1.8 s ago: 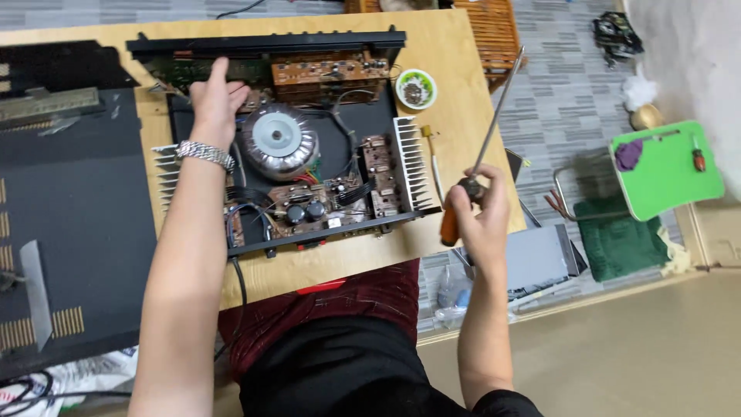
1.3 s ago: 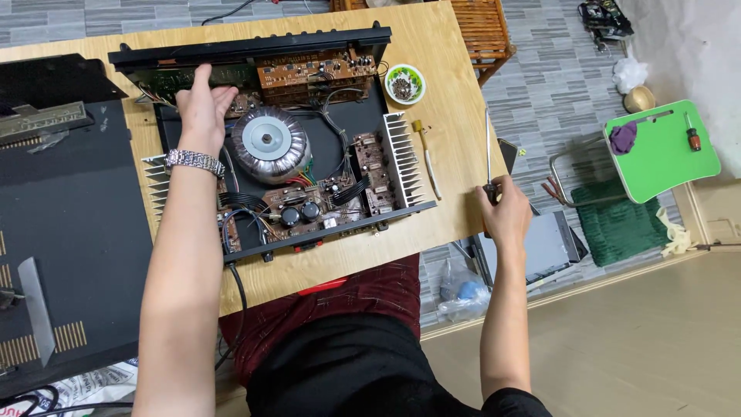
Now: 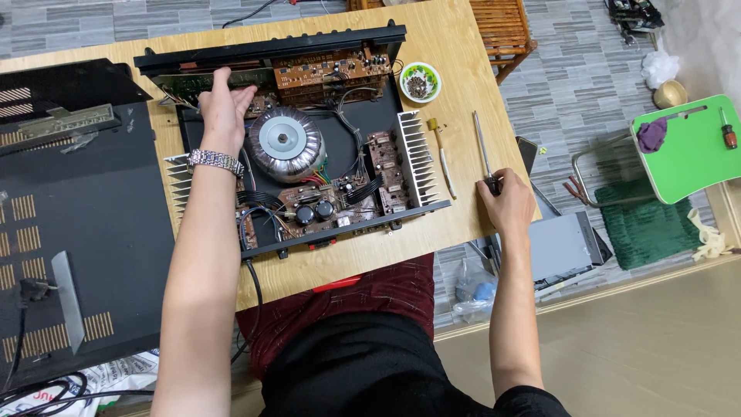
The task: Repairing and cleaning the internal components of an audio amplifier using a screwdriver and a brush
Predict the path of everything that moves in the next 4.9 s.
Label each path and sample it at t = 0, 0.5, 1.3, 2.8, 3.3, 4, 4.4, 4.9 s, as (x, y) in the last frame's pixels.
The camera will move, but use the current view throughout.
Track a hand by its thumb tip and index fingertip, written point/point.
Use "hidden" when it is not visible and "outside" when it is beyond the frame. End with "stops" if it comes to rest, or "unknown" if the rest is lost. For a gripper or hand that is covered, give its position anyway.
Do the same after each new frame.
brown circuit board with black meter display: (208, 83) (209, 83) (209, 85) (213, 91) (221, 92) (219, 89) (217, 91) (201, 88)
left hand: (226, 68)/(224, 82) (227, 72)/(223, 82) (225, 78)/(226, 81) (224, 78)/(228, 82) (222, 84)/(224, 93) (213, 75)/(221, 85) (211, 71)/(211, 89) (207, 78)/(219, 80)
right hand: (482, 183)/(496, 179) (481, 183)/(495, 180) (480, 183)/(493, 182) (477, 184)/(492, 179) (478, 180)/(494, 182) (355, 127)/(367, 99) (247, 118)/(232, 79) (247, 102)/(241, 88)

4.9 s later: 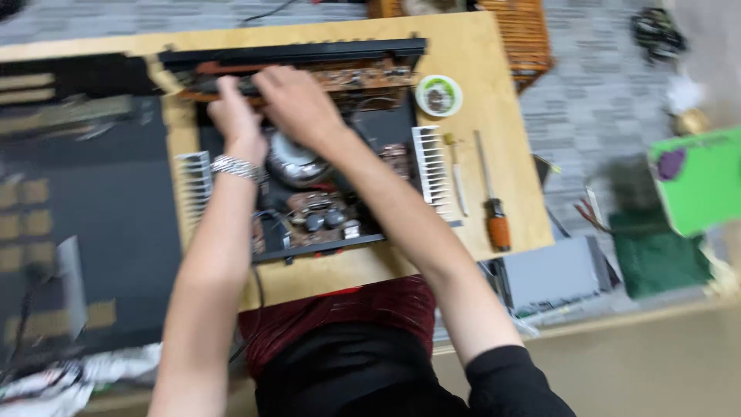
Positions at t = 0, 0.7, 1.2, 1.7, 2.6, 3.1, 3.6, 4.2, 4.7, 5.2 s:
brown circuit board with black meter display: (226, 88) (229, 100) (230, 105) (235, 112) (240, 128) stops
left hand: (232, 78)/(243, 81) (248, 95)/(257, 105) (247, 104)/(253, 118) (186, 103)/(187, 91) (201, 110)/(198, 109) (202, 114)/(195, 108) (198, 110)/(195, 106) (197, 110)/(194, 105) (196, 112)/(194, 107) (173, 115)/(168, 113)
right hand: (270, 106)/(265, 92) (259, 130)/(251, 86) (257, 130)/(235, 89) (263, 139)/(234, 92) (248, 155)/(242, 105) (235, 147)/(236, 109) stops

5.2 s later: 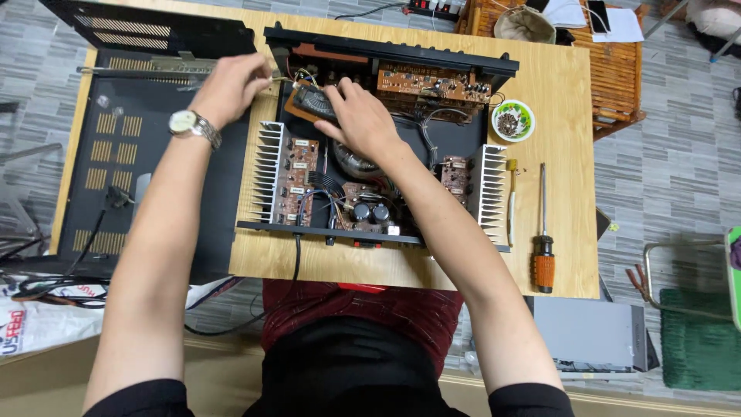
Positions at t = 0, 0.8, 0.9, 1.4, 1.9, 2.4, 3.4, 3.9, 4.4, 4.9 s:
small white-handled brush with yellow bristles: (512, 200) (512, 200) (512, 200) (512, 200) (512, 200) (513, 199) (421, 158) (347, 134) (348, 130) (393, 145)
brown circuit board with black meter display: (320, 105) (323, 107) (324, 107) (332, 115) (340, 113) (343, 115) stops
left hand: (269, 83)/(266, 80) (287, 94)/(292, 104) (285, 98)/(293, 97) (287, 99)/(298, 103) (289, 96)/(298, 99) (290, 102)/(301, 100) (293, 101)/(300, 99) stops
right hand: (314, 124)/(326, 92) (314, 124)/(326, 91) (314, 125)/(327, 90) (353, 90)/(369, 60) (518, 235)/(532, 235) (508, 225)/(517, 229) (439, 183)/(437, 176) (361, 143)/(376, 144) (362, 137)/(374, 141) (412, 159)/(425, 163)

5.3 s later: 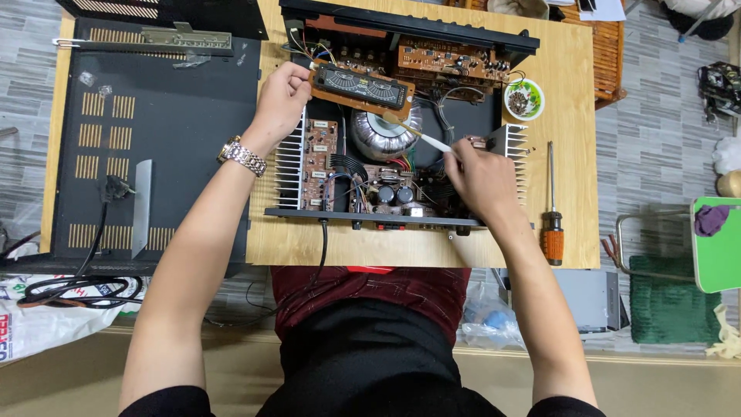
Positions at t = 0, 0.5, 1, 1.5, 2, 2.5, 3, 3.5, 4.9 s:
small white-handled brush with yellow bristles: (425, 138) (439, 122) (444, 120) (445, 122) (443, 125) (449, 115) (437, 121) (448, 121) (438, 120)
right hand: (449, 153)/(459, 159) (454, 148)/(466, 155) (459, 146)/(468, 150) (459, 147)/(470, 151) (457, 150)/(467, 153) (462, 147)/(468, 147) (457, 150)/(462, 151) (463, 145)/(468, 148) (453, 150)/(460, 155)

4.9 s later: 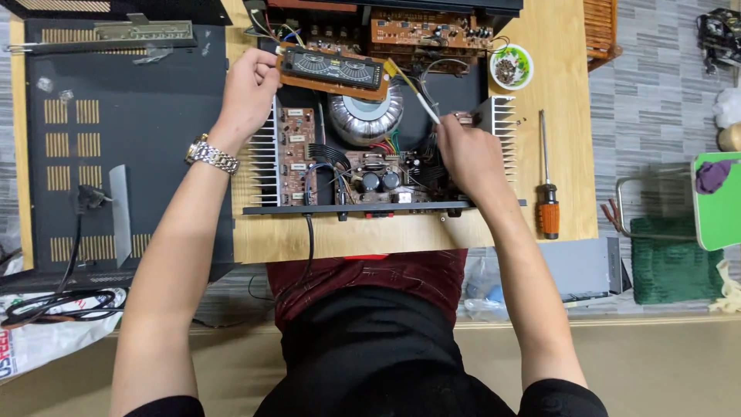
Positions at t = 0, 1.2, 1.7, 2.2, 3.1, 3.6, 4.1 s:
small white-handled brush with yellow bristles: (419, 97) (429, 85) (376, 52) (378, 61) stops
right hand: (440, 128)/(448, 133) (450, 118)/(455, 120) (411, 58)/(426, 79) (409, 68)/(425, 88) stops

